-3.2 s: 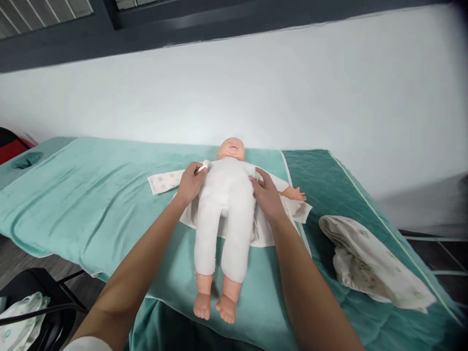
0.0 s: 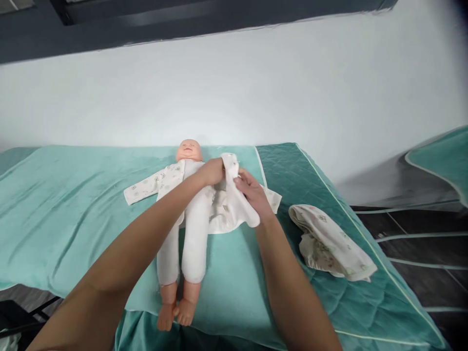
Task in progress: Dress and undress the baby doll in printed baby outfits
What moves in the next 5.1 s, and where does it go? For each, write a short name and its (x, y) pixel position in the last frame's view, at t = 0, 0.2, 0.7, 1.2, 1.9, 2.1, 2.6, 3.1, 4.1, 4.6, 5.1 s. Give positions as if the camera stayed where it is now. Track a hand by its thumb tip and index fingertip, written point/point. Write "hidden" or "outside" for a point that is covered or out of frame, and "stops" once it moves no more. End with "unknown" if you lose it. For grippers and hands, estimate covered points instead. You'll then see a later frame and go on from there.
baby doll: (187, 210) (186, 210) (185, 211) (185, 211) (185, 211) (185, 211) (189, 205) (192, 197) stops
printed baby shirt: (219, 195) (206, 194) (194, 192) (187, 193) (191, 196) (193, 196) (197, 189) (200, 183) (201, 183) (195, 181) (196, 179)
left hand: (233, 174)/(230, 174) (223, 154)/(223, 157) (185, 159)/(188, 155) (160, 212)/(162, 212) (157, 201)/(162, 204) (159, 196)/(165, 197) (172, 180)/(180, 179) (151, 167)/(163, 167) (127, 170)/(133, 170) (140, 183)/(136, 174) (168, 216)/(169, 211)
right hand: (233, 179)/(227, 170) (206, 199)/(202, 176) (208, 192)/(208, 196) (197, 224)/(197, 211) (219, 198)/(221, 207) (221, 195)/(222, 203) (212, 182)/(211, 178) (238, 171)/(237, 169) unknown

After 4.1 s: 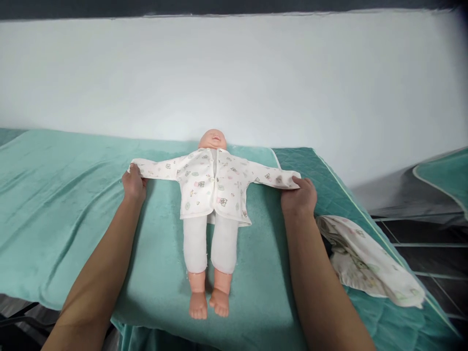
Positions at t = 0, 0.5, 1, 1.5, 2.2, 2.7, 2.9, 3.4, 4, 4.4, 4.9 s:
printed baby shirt: (214, 182) (213, 181) (214, 179) (214, 182) (215, 175) (215, 173) (215, 174) stops
left hand: (134, 164)/(140, 164) (151, 179)/(147, 169) (183, 219)/(184, 214) (176, 217)/(176, 213) (174, 188)/(179, 196) (164, 191)/(159, 186) (178, 195)/(175, 182) (186, 193)/(186, 180) (183, 216)/(176, 194) (174, 223)/(174, 208) (173, 225)/(179, 216)

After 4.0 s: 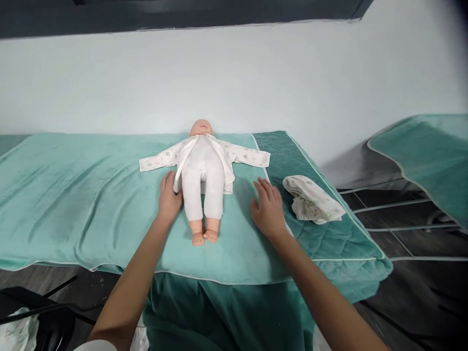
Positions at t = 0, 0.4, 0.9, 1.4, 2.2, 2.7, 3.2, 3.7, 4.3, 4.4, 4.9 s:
printed baby pants: (312, 200) (312, 200) (312, 200) (312, 200) (289, 209) (211, 191) (188, 194) (185, 201) (195, 208) (200, 211) (190, 206)
left hand: (182, 188)/(175, 172) (176, 190)/(175, 179) (175, 194)/(179, 187) (175, 193)/(180, 188) (186, 196)/(191, 194) (186, 179)/(189, 174) (151, 130)/(160, 132) (146, 132)/(159, 133) (197, 165)/(194, 161) (213, 180)/(207, 169) (191, 149)/(189, 160)
right hand: (256, 200)/(253, 182) (293, 217)/(291, 199) (227, 191)/(229, 179) (251, 204)/(252, 190) (287, 182)/(298, 184) (219, 142)/(228, 150) (224, 134)/(205, 144) (226, 155)/(184, 151) (202, 159)/(206, 164) (201, 147)/(206, 157) (188, 171)/(200, 176)

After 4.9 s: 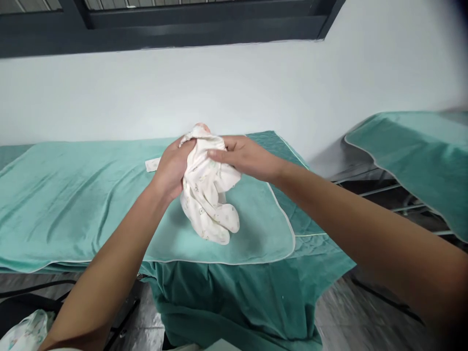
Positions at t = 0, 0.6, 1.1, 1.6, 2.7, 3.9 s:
printed baby pants: (207, 185) (211, 193) (208, 189) (215, 186) (199, 191) (215, 225)
left hand: (206, 141)/(203, 151) (215, 158)/(216, 155) (208, 152)/(214, 150) (216, 165)/(216, 157) (206, 172)/(207, 167) (232, 215)/(229, 211)
right hand: (207, 155)/(212, 162) (213, 154)/(213, 161) (210, 170)/(208, 173) (226, 142)/(213, 149) (211, 171)/(201, 168) (236, 204)/(234, 206)

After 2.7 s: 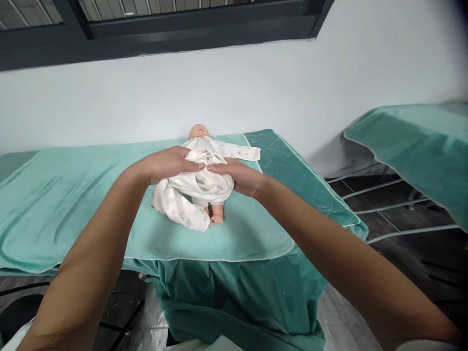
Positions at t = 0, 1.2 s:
printed baby pants: (196, 188) (214, 221)
left hand: (202, 170)/(203, 165) (229, 211)/(227, 207)
right hand: (207, 169)/(197, 167) (234, 201)/(233, 204)

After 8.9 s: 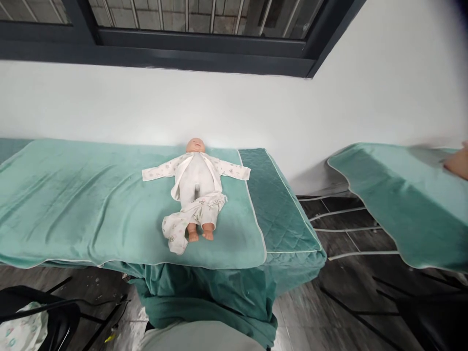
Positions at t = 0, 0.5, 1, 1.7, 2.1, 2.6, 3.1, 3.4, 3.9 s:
printed baby pants: (192, 216) (192, 216) (187, 220) (195, 233) (192, 220) (191, 215) (191, 220) (194, 225) (194, 220)

